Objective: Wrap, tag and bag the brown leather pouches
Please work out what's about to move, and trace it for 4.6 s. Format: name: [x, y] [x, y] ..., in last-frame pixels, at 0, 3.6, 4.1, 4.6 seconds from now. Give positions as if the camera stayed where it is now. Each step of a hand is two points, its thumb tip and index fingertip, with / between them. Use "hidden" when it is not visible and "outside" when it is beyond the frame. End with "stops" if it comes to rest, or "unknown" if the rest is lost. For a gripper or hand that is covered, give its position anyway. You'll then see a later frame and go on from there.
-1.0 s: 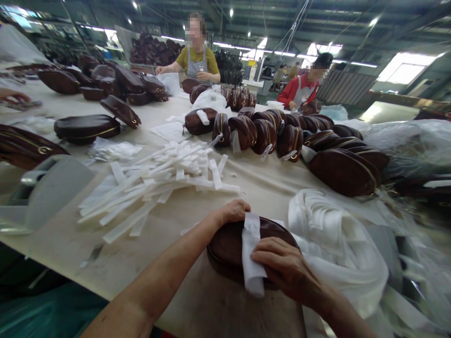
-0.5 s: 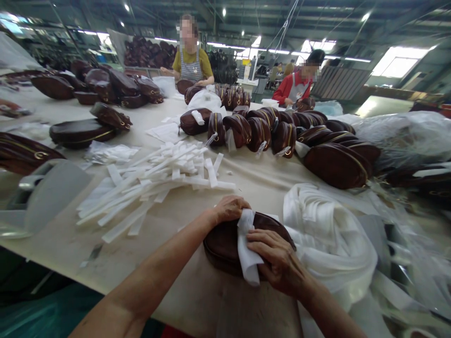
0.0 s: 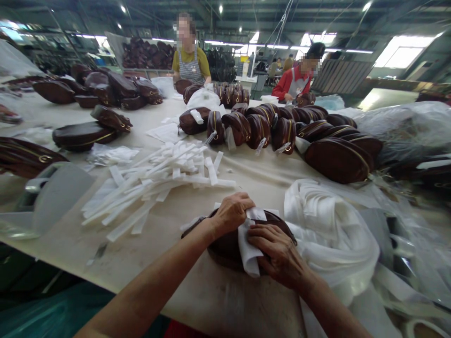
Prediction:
long white foam strip: hidden hidden outside [281, 275]

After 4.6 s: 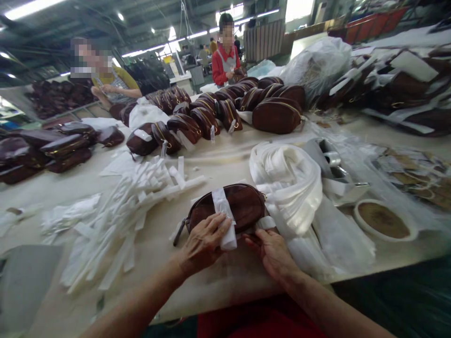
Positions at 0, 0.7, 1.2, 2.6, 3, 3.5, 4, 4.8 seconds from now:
long white foam strip: [257, 228] [195, 247] stops
left hand: [230, 244]/[232, 221] [225, 236]/[231, 223] [225, 239]/[231, 223] [229, 237]/[226, 231] [228, 232]/[230, 228] stops
right hand: [251, 226]/[255, 229] [249, 250]/[245, 245] [241, 230]/[231, 224] [239, 230]/[226, 223] [238, 229]/[228, 224] [229, 278]/[221, 258] [239, 261]/[228, 250] [236, 259]/[228, 264]

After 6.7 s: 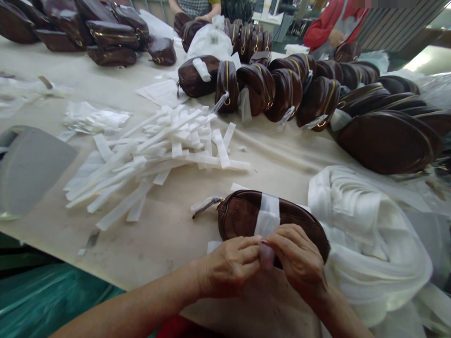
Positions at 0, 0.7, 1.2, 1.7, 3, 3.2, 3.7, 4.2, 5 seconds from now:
white wrapped band: [267, 225] [269, 220] [275, 228] [277, 230] [270, 228] stops
left hand: [254, 266]/[266, 264] [263, 270]/[272, 258] [261, 269]/[275, 257] [262, 272]/[287, 263] [262, 268]/[273, 256] [261, 268]/[273, 255] [258, 266]/[271, 255] [262, 270]/[266, 263] [262, 275]/[263, 270]
right hand: [273, 241]/[265, 246] [273, 234]/[268, 240] [361, 265]/[368, 255] outside unknown

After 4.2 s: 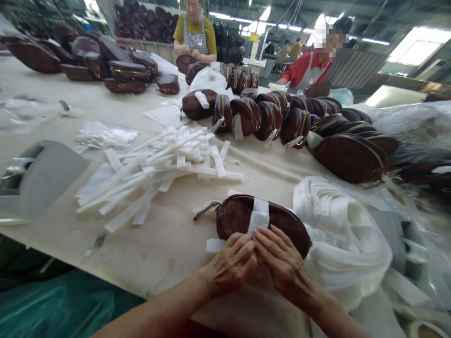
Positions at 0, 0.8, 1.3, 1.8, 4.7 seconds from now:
brown leather oval pouch: [263, 227] [263, 227] [270, 232] [275, 255] [275, 255]
left hand: [254, 259]/[258, 256] [254, 264]/[255, 261] [241, 223]/[242, 220] [217, 157]/[216, 157] [445, 272]/outside
right hand: [270, 255]/[249, 241] [264, 252]/[246, 238] [276, 255]/[264, 239] [276, 256]/[263, 239] outside

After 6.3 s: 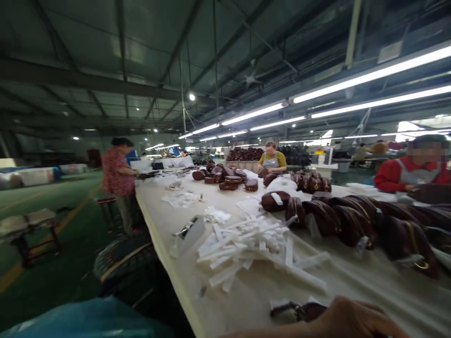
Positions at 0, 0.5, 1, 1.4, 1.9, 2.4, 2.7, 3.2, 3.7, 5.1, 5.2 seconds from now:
brown leather oval pouch: [310, 314] [310, 314] [310, 314] [310, 314] [310, 314] [310, 314] [310, 314] [310, 314] [310, 314] outside outside

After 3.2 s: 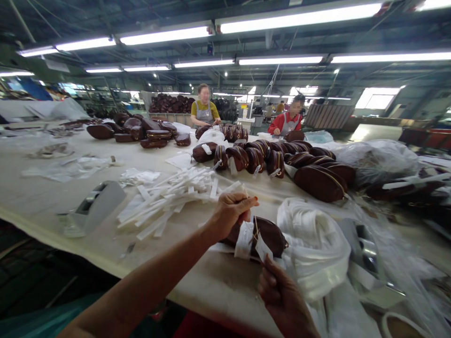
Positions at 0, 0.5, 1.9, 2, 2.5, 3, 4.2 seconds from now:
brown and white hang tags on string: [261, 244] [250, 232] hidden hidden hidden hidden hidden
left hand: [258, 199]/[251, 214] [275, 208]/[261, 223] [216, 223]/[218, 212] [216, 223]/[219, 212] [215, 223]/[219, 221] [214, 225]/[216, 218] [216, 222]/[222, 217]
right hand: [269, 257]/[267, 268] [267, 237]/[272, 219] [222, 206]/[226, 213] [221, 207]/[225, 214] [220, 208]/[224, 215] stops

